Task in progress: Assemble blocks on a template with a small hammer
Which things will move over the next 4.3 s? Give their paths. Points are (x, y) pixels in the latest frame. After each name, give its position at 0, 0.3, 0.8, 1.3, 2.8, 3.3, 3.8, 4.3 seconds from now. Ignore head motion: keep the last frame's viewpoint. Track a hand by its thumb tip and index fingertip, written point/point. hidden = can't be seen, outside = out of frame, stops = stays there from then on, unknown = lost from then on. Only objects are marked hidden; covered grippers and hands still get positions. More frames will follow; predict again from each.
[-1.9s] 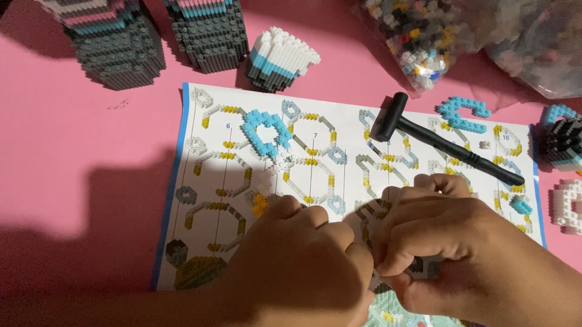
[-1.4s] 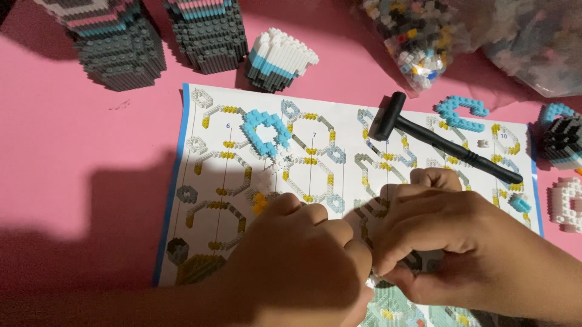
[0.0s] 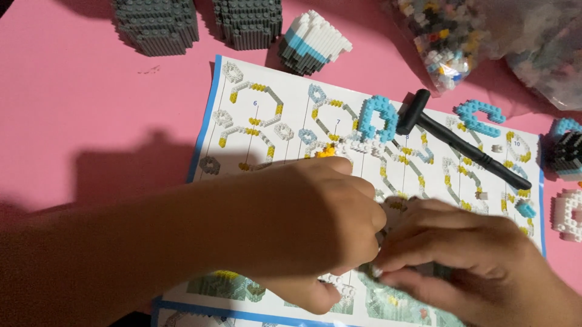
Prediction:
small black hammer: (457, 143) (457, 143) (457, 143) (457, 143) (457, 143) (457, 143) (469, 161) (451, 220)
white and yellow block assembly with blue loop: (356, 145) (352, 140) (352, 136) (354, 138) (356, 138) (358, 137) (345, 128) (349, 129)
left hand: (321, 290)/(320, 260) (333, 280)/(324, 250) (339, 279)/(330, 256) (339, 285)/(333, 261) (346, 279)/(327, 258) (340, 277)/(333, 258) (379, 261)/(356, 241) (378, 267)/(355, 246)
right hand: (382, 284)/(374, 272) (382, 273)/(371, 254) (391, 271)/(370, 260) (392, 271)/(367, 261) (376, 276)/(357, 261) outside/(424, 281) (516, 165)/(518, 149) (496, 194)/(496, 183)

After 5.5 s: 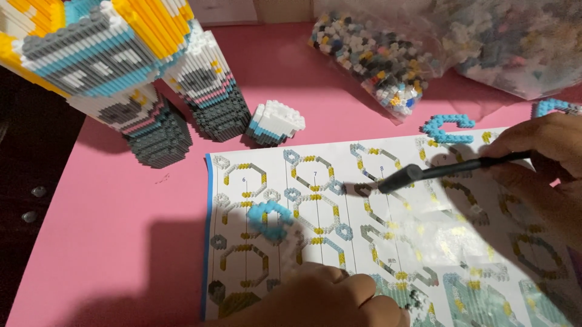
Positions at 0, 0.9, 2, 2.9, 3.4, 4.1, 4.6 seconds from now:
small black hammer: (446, 170) (429, 175) stops
white and yellow block assembly with blue loop: (287, 247) (269, 260) (266, 257) (240, 265) (238, 245) stops
left hand: outside/(374, 326) (373, 310)/(384, 298) (366, 311)/(377, 301) outside/(384, 286) outside/(379, 266) (350, 316)/(372, 268) (364, 326)/(374, 276)
right hand: (490, 162)/(486, 150) (450, 281)/(415, 249) (455, 295)/(396, 250) outside (558, 61)/(575, 72) (546, 73)/(547, 84) (559, 43)/(550, 36)

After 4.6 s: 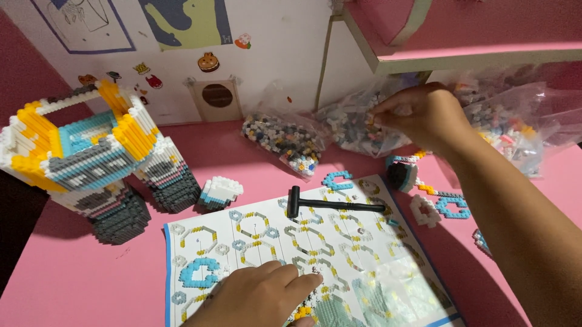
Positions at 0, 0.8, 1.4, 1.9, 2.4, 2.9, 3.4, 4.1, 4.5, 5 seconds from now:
white and yellow block assembly with blue loop: (209, 276) (215, 275) (231, 279) (243, 283) (242, 277) (242, 274) (234, 270) stops
small white block: hidden hidden hidden hidden hidden (343, 259) (333, 271) (322, 272) (322, 274) (322, 277)
left hand: (313, 318)/(317, 281) outside/(317, 288) (313, 295)/(329, 291) outside (341, 318)/(347, 294) outside/(350, 302) (328, 306)/(329, 296) (314, 310)/(323, 301) stops
right hand: (377, 117)/(374, 114) (360, 285)/(354, 271) (354, 260)/(342, 254) (349, 266)/(326, 256) (345, 267)/(321, 251) (351, 268)/(331, 251) (346, 274)/(328, 268) (334, 268)/(317, 273) (336, 272)/(319, 274) (337, 279)/(316, 273)

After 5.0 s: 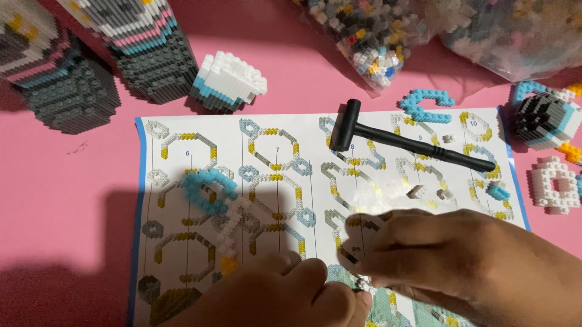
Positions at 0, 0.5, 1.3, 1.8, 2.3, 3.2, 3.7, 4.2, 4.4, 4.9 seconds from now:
white and yellow block assembly with blue loop: (230, 219) (229, 220) (238, 212) (242, 209) (249, 212) (247, 214) (242, 214) stops
small white block: (416, 192) hidden hidden hidden hidden (390, 220) (393, 225) (374, 253) stops
left hand: (331, 300)/(345, 295) (329, 316)/(358, 292) (366, 313)/(349, 279) (336, 305)/(339, 291) (357, 305)/(369, 273) (363, 295)/(349, 296) (345, 284)/(361, 283) (343, 285)/(367, 281) (346, 280)/(363, 280) (345, 276)/(360, 282)
right hand: (388, 293)/(354, 270) (415, 228)/(387, 179) (444, 172)/(438, 141) (436, 206)/(415, 173) (404, 237)/(392, 218) (403, 215)/(387, 213) (403, 237)/(384, 218) (377, 250)/(366, 250) (373, 255)/(361, 247) (375, 252)/(367, 248)

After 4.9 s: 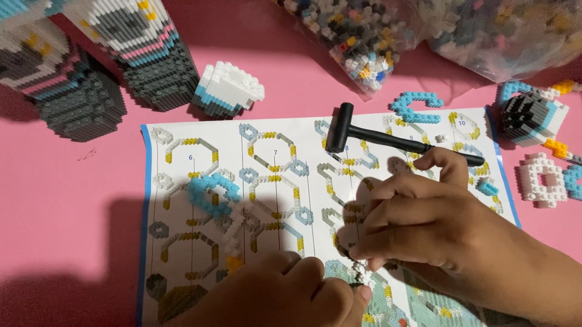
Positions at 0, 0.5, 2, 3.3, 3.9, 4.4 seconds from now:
small black hammer: (393, 142) (393, 142) (395, 142) (395, 194) (398, 146) (390, 147)
white and yellow block assembly with blue loop: (235, 223) (235, 223) (234, 220) (232, 209) (243, 210) (243, 217)
left hand: (338, 285)/(353, 292) (345, 291)/(360, 291) (336, 289)/(345, 296) (323, 287)/(355, 259) (334, 296)/(366, 260) (360, 289)/(365, 252)
right hand: (366, 262)/(357, 258) (362, 257)/(357, 257) (434, 164)/(431, 130) (443, 157)/(428, 153) (454, 148)/(439, 134) (421, 178)/(423, 144)

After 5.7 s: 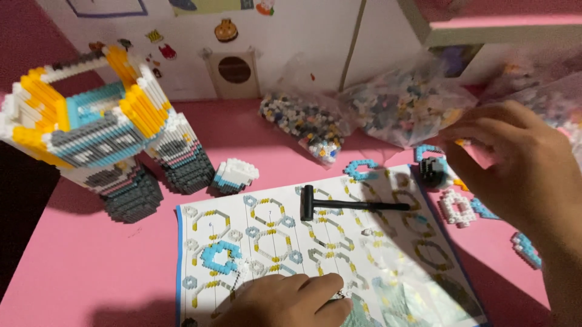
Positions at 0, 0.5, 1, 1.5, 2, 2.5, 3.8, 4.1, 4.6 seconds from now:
white and yellow block assembly with blue loop: (238, 272) (235, 271) (236, 273) (239, 273) (242, 269) (247, 276) (246, 272) (248, 275) (237, 258)
small yellow block: hidden hidden hidden (417, 86) (382, 161) (339, 253) (340, 253) (331, 275) (331, 276)
left hand: (328, 313)/(333, 308) (318, 313)/(329, 307) (327, 321)/(337, 307) (319, 310)/(335, 307) (339, 313)/(348, 307) outside/(352, 300) outside/(352, 309) outside/(348, 319) outside/(334, 299)
right hand: (443, 140)/(432, 137) (417, 106)/(421, 104) (429, 111)/(424, 107) (428, 87)/(427, 83) (346, 261)/(330, 250) (352, 265)/(328, 240) (346, 263)/(328, 249) (342, 280)/(322, 274) (339, 280)/(329, 274)

